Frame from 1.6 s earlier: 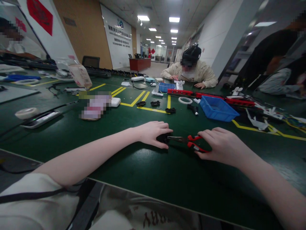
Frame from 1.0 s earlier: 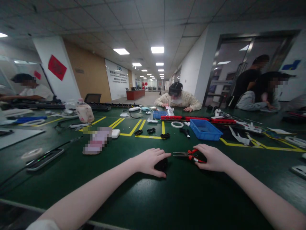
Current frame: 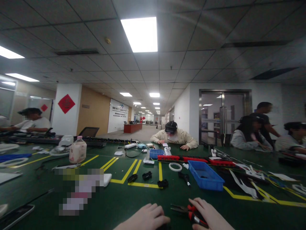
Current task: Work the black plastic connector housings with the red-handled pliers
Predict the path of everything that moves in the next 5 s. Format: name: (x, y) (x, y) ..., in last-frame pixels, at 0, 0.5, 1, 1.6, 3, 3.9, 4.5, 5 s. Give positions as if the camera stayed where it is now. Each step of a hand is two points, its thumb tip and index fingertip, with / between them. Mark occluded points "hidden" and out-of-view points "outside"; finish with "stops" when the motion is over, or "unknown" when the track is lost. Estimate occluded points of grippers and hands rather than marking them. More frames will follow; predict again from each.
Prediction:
red-handled pliers: (190, 213) (190, 211) (190, 211) (189, 215) (190, 225) (189, 225) (189, 224) (188, 227)
black plastic connector housing: outside outside outside (160, 228) (162, 228) (163, 229) (163, 229) outside
left hand: outside/(169, 223) outside/(170, 225) outside/(171, 222) outside/(169, 213) outside/(173, 209) outside/(173, 210) outside/(171, 214) outside/(174, 214)
right hand: (196, 227)/(189, 201) (193, 216)/(188, 204) (192, 221)/(190, 208) (197, 219)/(187, 206) outside/(187, 218) outside/(189, 221) outside/(189, 222) outside/(190, 225)

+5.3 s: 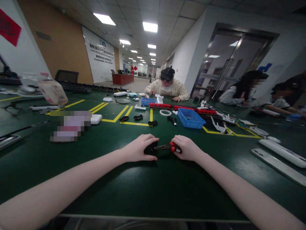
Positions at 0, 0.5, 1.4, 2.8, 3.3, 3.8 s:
red-handled pliers: (171, 147) (172, 148) (173, 145) (170, 137) stops
black plastic connector housing: (151, 149) (152, 149) (151, 150) (152, 146) (154, 142) (153, 143)
small metal pin: hidden hidden hidden (152, 150) (154, 148) (156, 145)
left hand: (156, 161)/(161, 140) (155, 162)/(161, 140) (155, 161)/(159, 140) (151, 149)/(153, 147) (150, 146)/(155, 143) (151, 146)/(154, 143)
right hand: (175, 150)/(172, 146) (175, 150)/(172, 146) (175, 150)/(171, 140) (158, 146)/(155, 147) (158, 145)/(152, 148) (160, 144)/(157, 143)

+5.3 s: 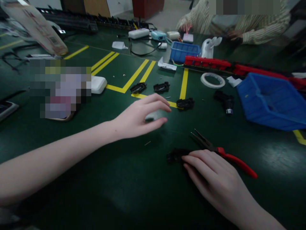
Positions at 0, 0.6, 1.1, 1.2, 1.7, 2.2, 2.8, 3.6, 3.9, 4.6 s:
black plastic connector housing: (162, 88) (163, 89) (166, 85) (164, 84) (162, 81) (160, 101) stops
left hand: (166, 120)/(172, 114) (161, 91)/(164, 89) (165, 86)/(167, 88) (163, 81)/(167, 85) (160, 83)/(161, 86) (165, 91)/(162, 94) (169, 93)/(170, 93) (177, 76)/(183, 76) (186, 78)/(191, 76) (162, 104)/(162, 96)
right hand: (189, 165)/(183, 161) (190, 162)/(181, 159) (195, 165)/(189, 155) (194, 164)/(187, 154) (201, 161)/(194, 151) (200, 160)/(193, 151) (205, 159)/(197, 150) (172, 98)/(169, 99) (190, 80)/(189, 81) (190, 92)/(185, 92)

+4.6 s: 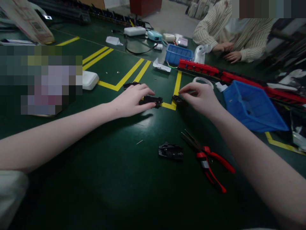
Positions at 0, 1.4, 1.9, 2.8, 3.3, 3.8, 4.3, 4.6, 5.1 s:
left hand: (156, 104)/(156, 96) (150, 107)/(154, 105) (150, 107)/(154, 105) (150, 107)/(151, 99) (150, 107)/(152, 99) (150, 107)/(151, 100) (150, 107)/(151, 100) (150, 107)/(151, 99) (149, 109)/(153, 97)
right hand: (182, 94)/(178, 94) (161, 101)/(158, 102) (162, 89)/(157, 88) (158, 96)/(152, 96) (156, 98)/(152, 97) (155, 100)/(150, 97) (155, 100)/(149, 97) (155, 99)/(154, 100) (159, 99)/(156, 101)

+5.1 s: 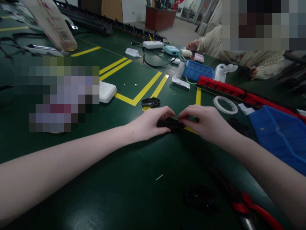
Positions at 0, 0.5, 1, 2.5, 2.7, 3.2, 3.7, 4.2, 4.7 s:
black plastic connector housing: (171, 124) (170, 123) (167, 121) (171, 124) (170, 124) (171, 124) (168, 122) (170, 122) (187, 134)
left hand: (169, 131)/(176, 118) (170, 130)/(178, 118) (171, 129)/(176, 119) (170, 131)/(177, 118) (171, 131)/(177, 119) (172, 132)/(177, 120) (171, 130)/(176, 119) (171, 130)/(175, 118) (184, 144)/(194, 127)
right hand: (182, 121)/(178, 123) (179, 120)/(177, 122) (176, 120)/(174, 123) (185, 114)/(183, 113) (184, 123)/(180, 123) (180, 119)/(179, 121) (181, 121)/(179, 122) (183, 118)/(175, 120) (203, 129)/(198, 130)

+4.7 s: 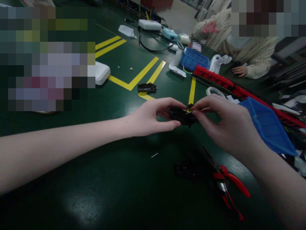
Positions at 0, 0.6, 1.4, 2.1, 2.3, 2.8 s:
black plastic connector housing: (182, 116) (183, 125) (180, 122) (179, 121) (178, 121) (170, 119)
left hand: (179, 125)/(189, 110) (183, 137)/(191, 120) (181, 134)/(187, 118) (182, 133)/(186, 117) (182, 133)/(185, 117) (178, 130)/(181, 117)
right hand: (196, 113)/(192, 114) (197, 123)/(195, 124) (190, 118)/(188, 120) (189, 117)/(187, 119) (187, 119)/(186, 120) (179, 119)/(178, 122)

